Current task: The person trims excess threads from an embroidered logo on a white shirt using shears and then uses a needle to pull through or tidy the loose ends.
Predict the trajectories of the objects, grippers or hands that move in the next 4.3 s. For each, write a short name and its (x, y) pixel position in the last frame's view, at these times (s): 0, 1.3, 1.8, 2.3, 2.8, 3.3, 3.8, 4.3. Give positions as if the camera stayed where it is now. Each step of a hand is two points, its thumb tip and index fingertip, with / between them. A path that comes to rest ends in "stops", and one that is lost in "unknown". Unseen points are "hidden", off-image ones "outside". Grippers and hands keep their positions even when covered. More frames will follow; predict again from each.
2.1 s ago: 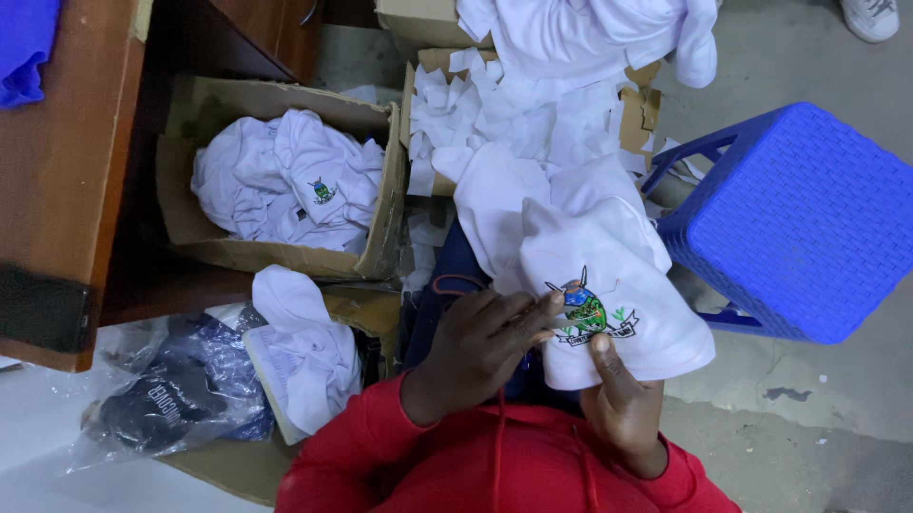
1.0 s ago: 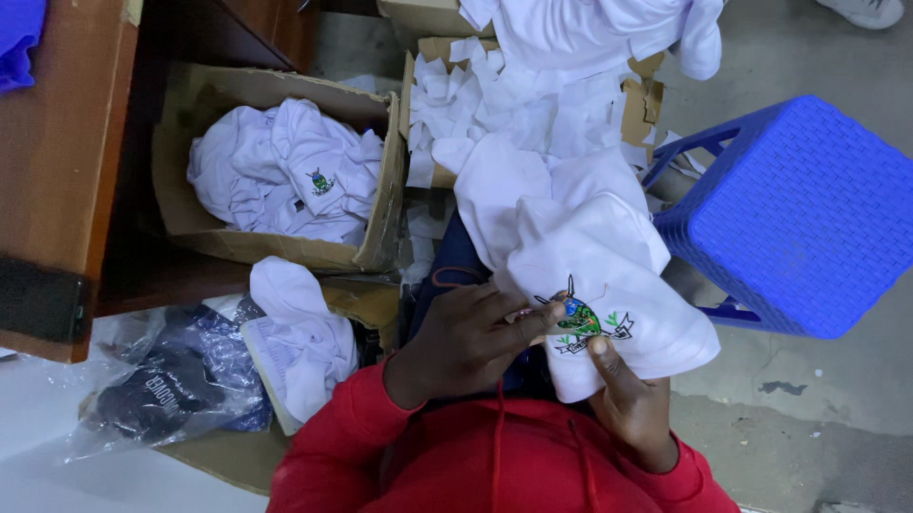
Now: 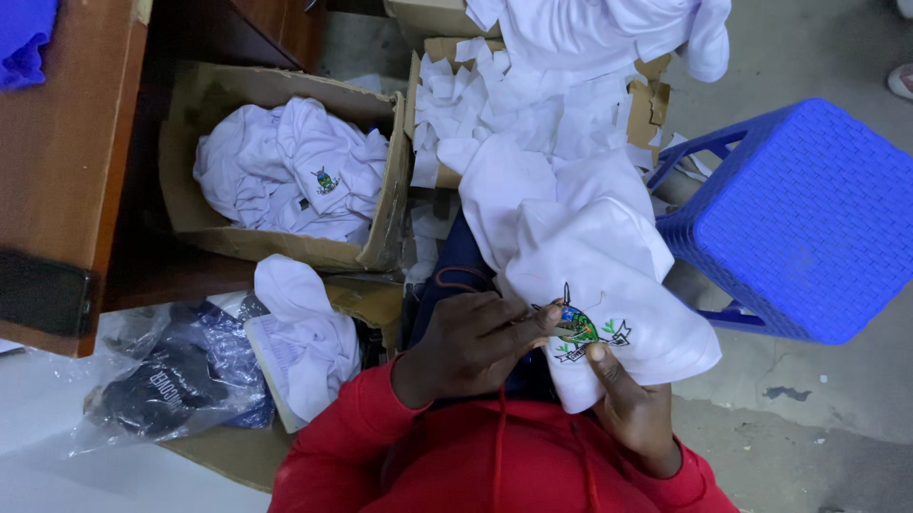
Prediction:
small metal thread snips: (551, 328) (557, 325) (559, 331) (560, 325) (559, 332) (574, 340) stops
left hand: (541, 336)/(556, 313) (545, 337)/(562, 306) (541, 337)/(569, 314) (547, 334)/(560, 315) (556, 334)/(562, 308) (570, 357)/(571, 317) stops
right hand: (594, 347)/(596, 303) (591, 341)/(594, 298) (591, 341)/(593, 296) (590, 351)/(592, 312) (587, 351)/(589, 318) (582, 365)/(607, 338) (641, 337)/(613, 299) (635, 342)/(616, 298)

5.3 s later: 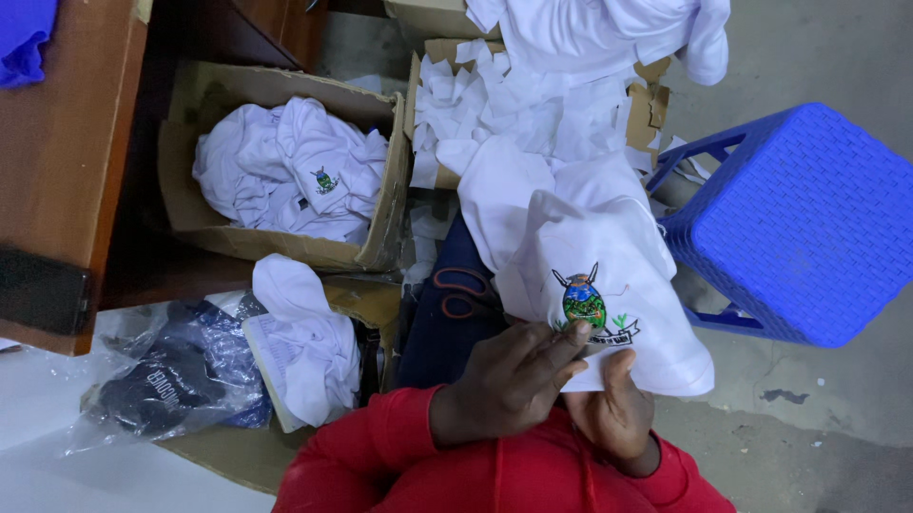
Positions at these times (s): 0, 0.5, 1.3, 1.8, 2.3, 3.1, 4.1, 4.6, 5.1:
small metal thread snips: (579, 349) (584, 351) (569, 334) (571, 331) (575, 338) (570, 335) (560, 326) (566, 334) (569, 341)
left hand: (584, 365)/(584, 329) (582, 363)/(582, 328) (568, 347)/(562, 313) (571, 346)/(566, 318) (571, 353)/(568, 316) (564, 354)/(570, 311) (549, 343)/(562, 316) (559, 349)/(564, 314) (562, 354)/(569, 317)
right hand: (627, 352)/(607, 309) (613, 359)/(583, 325) (617, 357)/(602, 313) (607, 362)/(594, 316) (631, 358)/(608, 310) (628, 357)/(614, 302) (630, 352)/(614, 298) (634, 344)/(622, 291) (603, 365)/(619, 340)

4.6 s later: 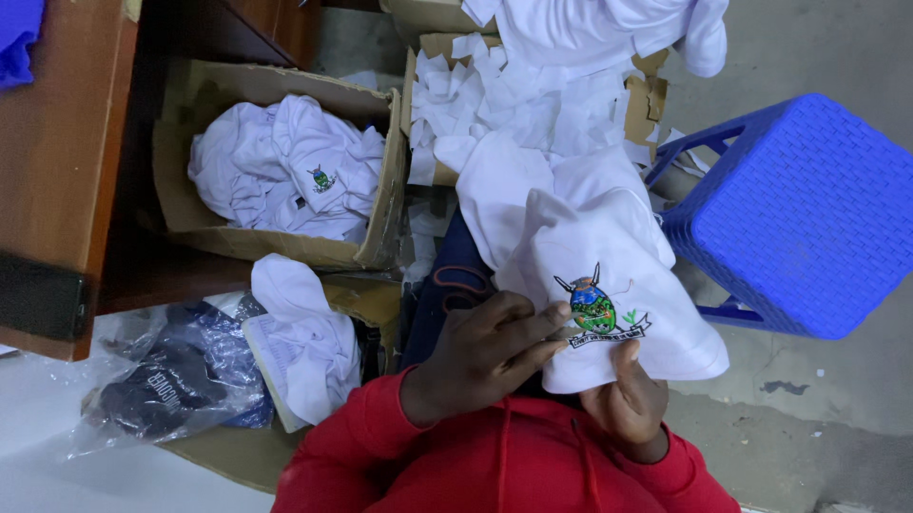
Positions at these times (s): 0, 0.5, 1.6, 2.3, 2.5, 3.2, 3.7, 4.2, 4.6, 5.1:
small metal thread snips: (565, 331) (568, 337) (559, 328) (543, 331) (537, 324) (549, 292) (493, 277) (580, 328) (583, 326) (583, 321)
left hand: (558, 346)/(563, 311) (562, 351)/(568, 314) (553, 344)/(560, 304) (559, 344)/(553, 301) (542, 319)/(557, 295) (542, 295)/(551, 293) (503, 285)/(507, 290) (579, 346)/(585, 307) (574, 342)/(578, 304) (573, 338)/(581, 310)
right hand: (634, 339)/(621, 286) (603, 361)/(619, 336) (629, 343)/(616, 296) (622, 348)/(612, 297) (605, 357)/(616, 319) (592, 348)/(602, 327) (644, 305)/(638, 262) (632, 300)/(626, 268) (626, 305)/(640, 268) (636, 309)/(629, 268)

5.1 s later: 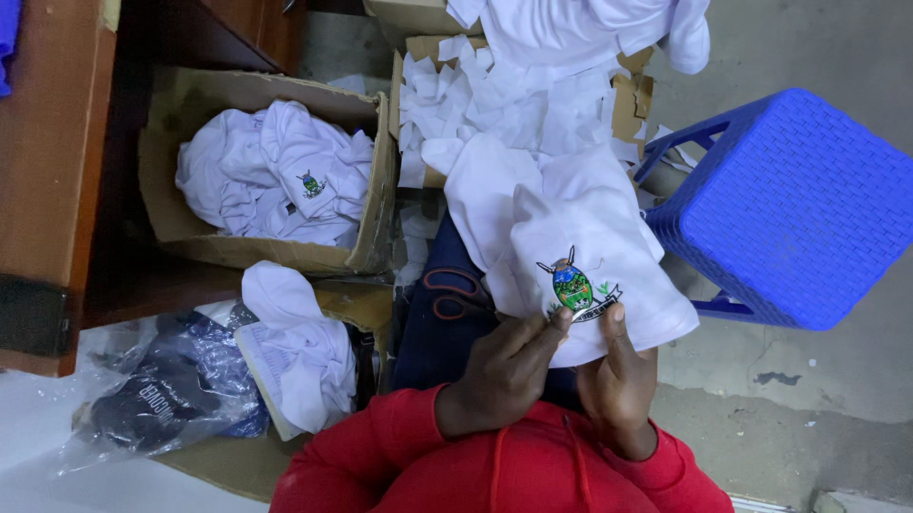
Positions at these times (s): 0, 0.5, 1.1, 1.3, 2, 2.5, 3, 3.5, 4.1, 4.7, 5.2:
small metal thread snips: (569, 321) (553, 322) (560, 320) (560, 320) (561, 313) (556, 320) (563, 329) (561, 332) (559, 331) (550, 333) (549, 331)
left hand: (560, 337)/(567, 310) (552, 334)/(546, 302) (556, 334)/(553, 309) (558, 335)/(554, 310) (556, 334)/(554, 309) (555, 334)/(546, 304) (559, 346)/(557, 312) (547, 342)/(566, 313) (546, 349)/(565, 311) (536, 342)/(553, 307) (534, 344)/(557, 308)
right hand: (621, 307)/(615, 266) (627, 317)/(632, 275) (595, 316)/(619, 274) (594, 324)/(621, 277) (591, 317)/(598, 271) (600, 315)/(592, 273) (598, 322)/(602, 273) (600, 324)/(613, 277) (599, 322)/(603, 274) (601, 324)/(599, 276) (598, 324)/(605, 270)

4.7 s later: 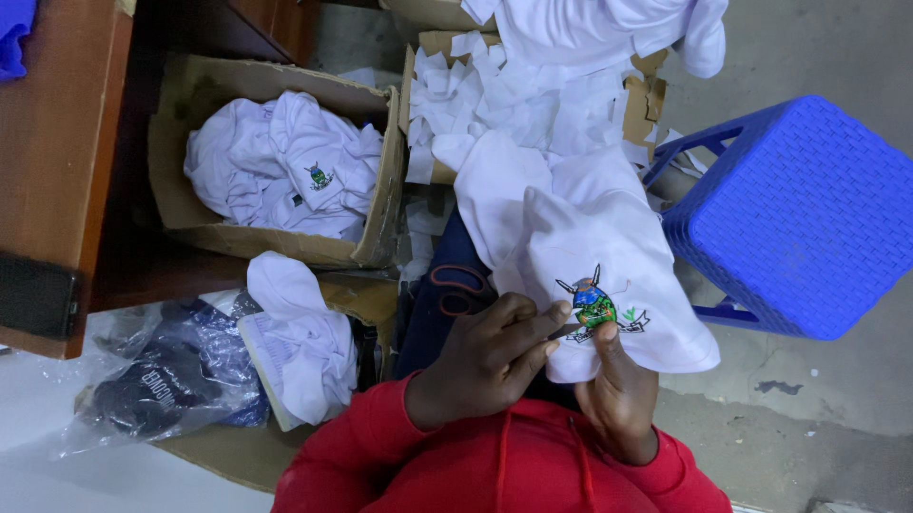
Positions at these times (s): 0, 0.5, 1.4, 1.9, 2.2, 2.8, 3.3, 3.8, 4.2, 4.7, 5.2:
right hand: (612, 324)/(610, 276) (608, 324)/(616, 271) (608, 325)/(605, 281) (608, 326)/(607, 275) (611, 325)/(609, 277) (610, 324)/(604, 277) (601, 341)/(599, 308) (615, 326)/(604, 283) (609, 330)/(611, 284) (608, 332)/(610, 284) (600, 345)/(593, 308)

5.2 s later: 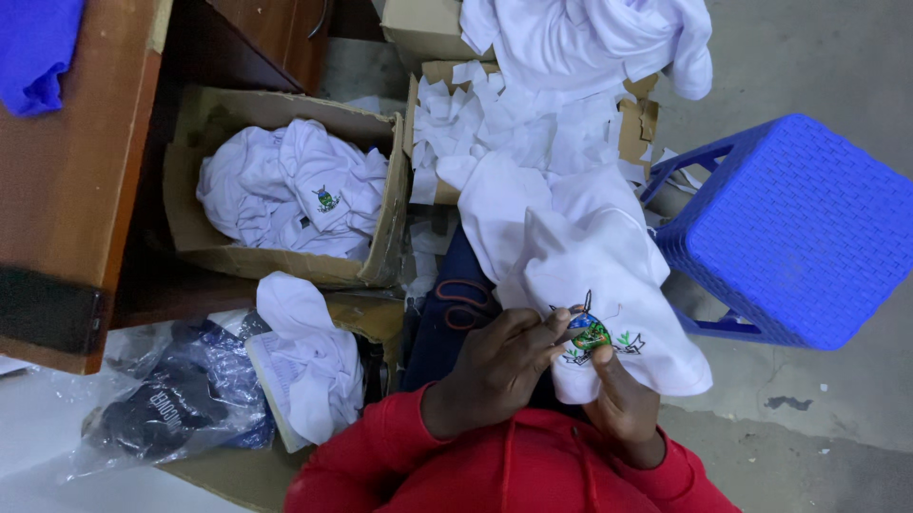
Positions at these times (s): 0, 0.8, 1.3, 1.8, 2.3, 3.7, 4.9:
small metal thread snips: (565, 335) (537, 336) (543, 340) hidden hidden (490, 271) (545, 318)
left hand: (559, 351)/(562, 318) (533, 346)/(538, 316) (541, 340)/(553, 318) (524, 403)/(558, 415) (528, 301)/(537, 279) (512, 293)/(495, 239) (546, 329)/(548, 306)
right hand: (602, 351)/(594, 316) (652, 338)/(613, 296) (635, 346)/(625, 305) (623, 316)/(612, 284) (635, 307)/(581, 297) (632, 291)/(609, 271) (611, 312)/(585, 284)

